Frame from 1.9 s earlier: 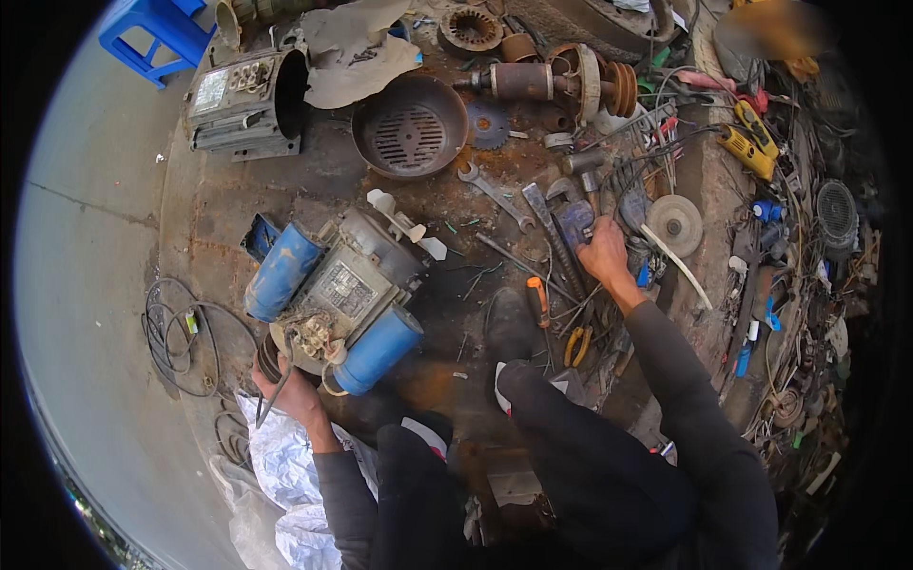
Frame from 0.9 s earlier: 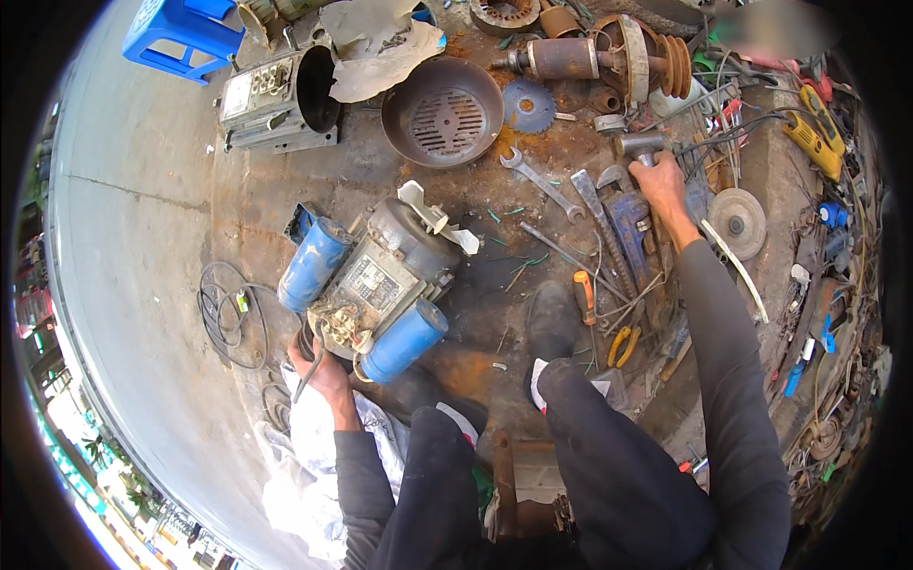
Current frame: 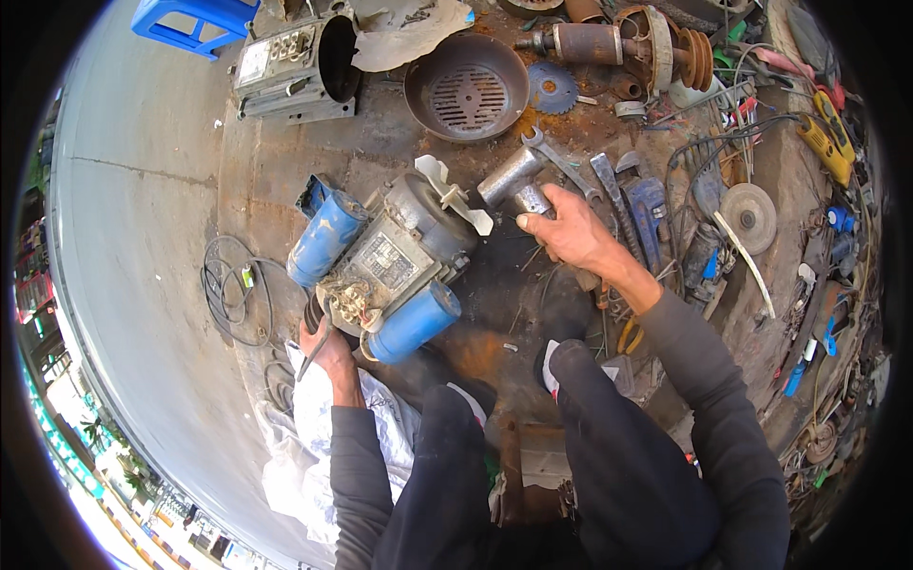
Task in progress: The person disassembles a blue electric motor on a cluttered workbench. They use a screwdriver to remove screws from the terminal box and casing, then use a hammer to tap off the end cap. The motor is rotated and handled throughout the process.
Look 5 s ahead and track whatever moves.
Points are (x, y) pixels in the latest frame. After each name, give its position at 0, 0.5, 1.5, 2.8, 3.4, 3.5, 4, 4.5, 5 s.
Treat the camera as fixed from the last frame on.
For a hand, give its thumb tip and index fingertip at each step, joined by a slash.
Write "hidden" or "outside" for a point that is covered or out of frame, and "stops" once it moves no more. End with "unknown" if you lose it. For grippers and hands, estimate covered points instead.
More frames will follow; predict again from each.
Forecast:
grey electric motor with blue capacitors: (384, 265) (379, 278) (350, 281) (343, 283) (341, 281) (338, 283) (331, 286) (322, 289) (318, 291)
steel hammer with wooden handle: (532, 201) (521, 237) (503, 212) (527, 188) (495, 232) (498, 228) (536, 193) (559, 175) (546, 179)
white plastic motor fan: (452, 197) (460, 229) (432, 226) (419, 229) (413, 228) (410, 229) (402, 232) (389, 236) (384, 235)
left hand: (325, 309)/(320, 304) (306, 298)/(304, 300) (279, 297)/(297, 291) (284, 293)/(296, 290) (279, 291)/(293, 291) (277, 291)/(290, 290) (274, 299)/(285, 294) stops
right hand: (521, 217)/(537, 216) (511, 243)/(526, 242) (496, 229)/(504, 230) (514, 211)/(524, 208) (488, 236)/(499, 238) (489, 245)/(498, 245) (524, 223)/(530, 221) (535, 196)/(540, 201) (514, 204)/(524, 209)

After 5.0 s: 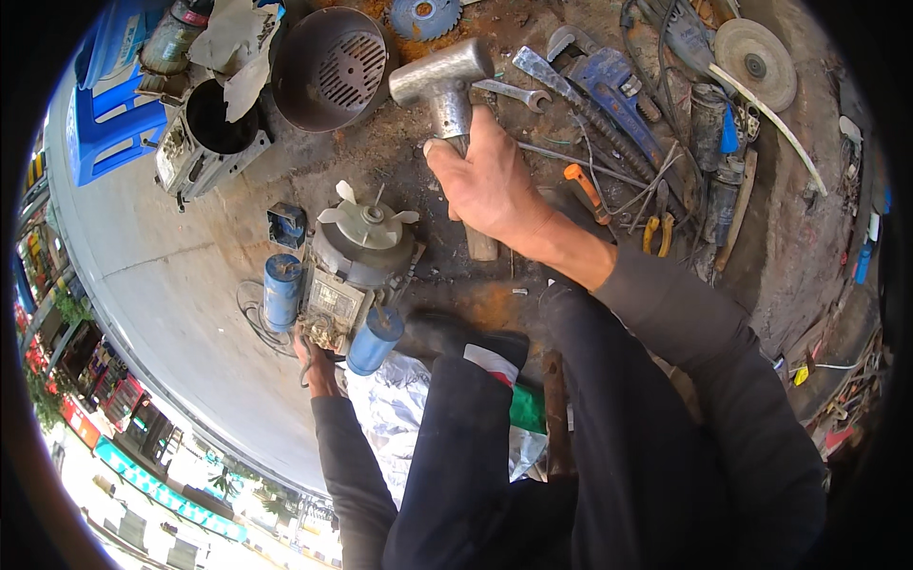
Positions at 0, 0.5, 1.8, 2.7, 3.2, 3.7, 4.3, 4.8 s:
grey electric motor with blue capacitors: (338, 292) (341, 291) (384, 265) (380, 274) (381, 273) (387, 269) (378, 277) (380, 275)
steel hammer with wooden handle: (452, 117) (424, 187) hidden (515, 151) stops
white plastic motor fan: (369, 219) (371, 220) (394, 174) (351, 65) (363, 71) stops
left hand: (301, 324)/(312, 313) (304, 324)/(314, 316) (322, 320)/(328, 323) (320, 326)/(330, 325) (319, 326)/(330, 326) (324, 320)/(330, 320) (311, 319)/(315, 309) (316, 313)/(321, 302)
right hand: (429, 162)/(452, 157) (423, 220)/(442, 210) (389, 169)/(395, 157) (374, 38)/(380, 46) (383, 205)/(412, 221) (414, 210)/(429, 206) (401, 213)/(408, 202) (391, 213)/(393, 211)

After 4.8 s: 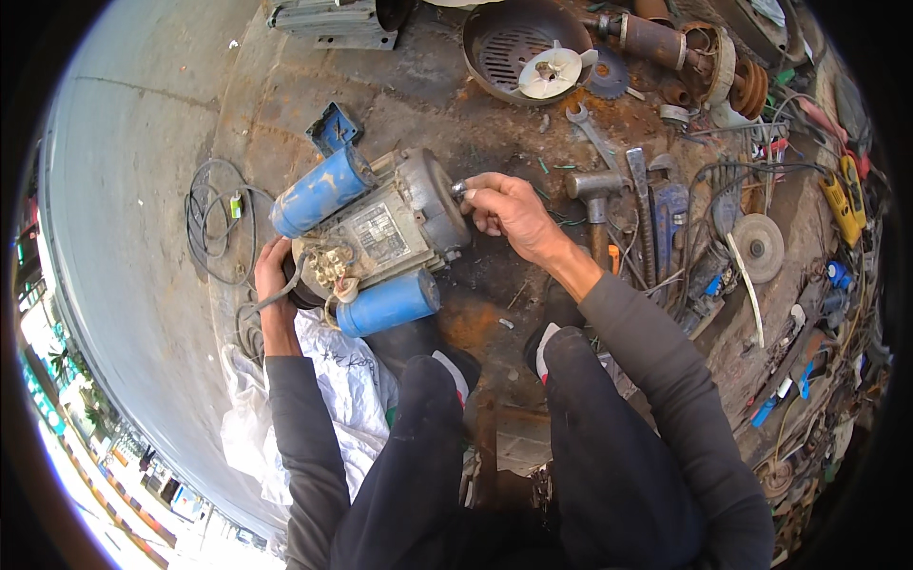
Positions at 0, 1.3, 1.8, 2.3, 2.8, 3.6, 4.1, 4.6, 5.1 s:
grey electric motor with blue capacitors: (368, 241) (366, 242) (373, 238) (389, 229) (384, 228) (384, 229) (383, 230) (381, 234) (371, 240)
steel hammer with wooden handle: (596, 211) (597, 213) (572, 218) (510, 224) (490, 206) (491, 191) (483, 184) (585, 185) (597, 192)
left hand: (282, 240)/(289, 232) (274, 254)/(285, 243) (283, 238)/(296, 241) (285, 229)/(297, 244) (283, 234)/(301, 243) (286, 220)/(307, 231) (274, 229)/(300, 238) (271, 264)/(285, 272) (271, 275)/(285, 284)
right hand: (469, 191)/(460, 190) (587, 231)/(607, 215) (559, 252)/(568, 240) (508, 242)/(519, 224) (503, 221)/(518, 217) (510, 216)/(521, 210) (503, 209)/(529, 215) (590, 199)/(595, 204) (461, 199)/(469, 202)

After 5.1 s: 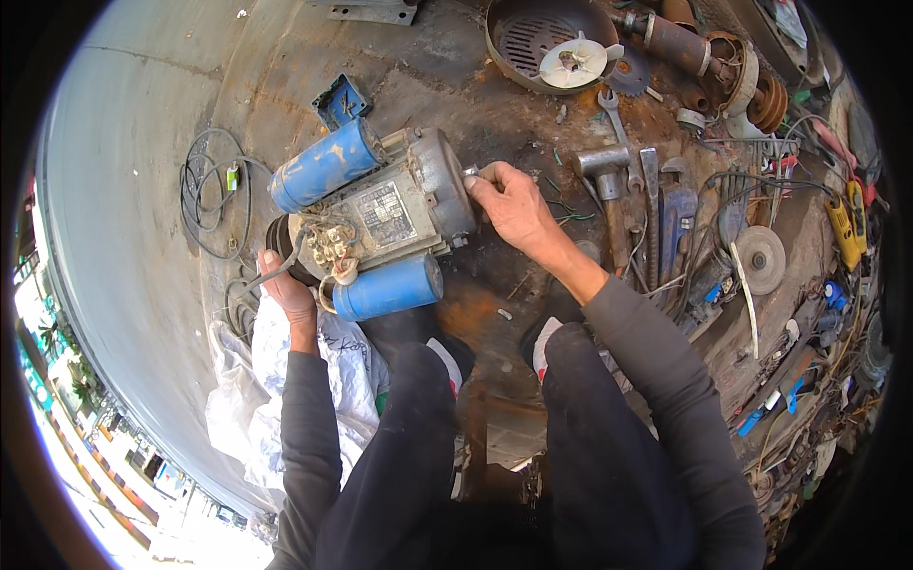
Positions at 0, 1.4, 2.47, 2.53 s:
grey electric motor with blue capacitors: (371, 219) (347, 201) (381, 199) (385, 198)
left hand: (265, 251)/(279, 261) (266, 253)/(295, 225) (302, 246)/(332, 221) (301, 229)/(330, 212)
right hand: (470, 183)/(477, 187) (427, 177)/(447, 169) (412, 122)/(408, 110) (435, 134)/(433, 112)

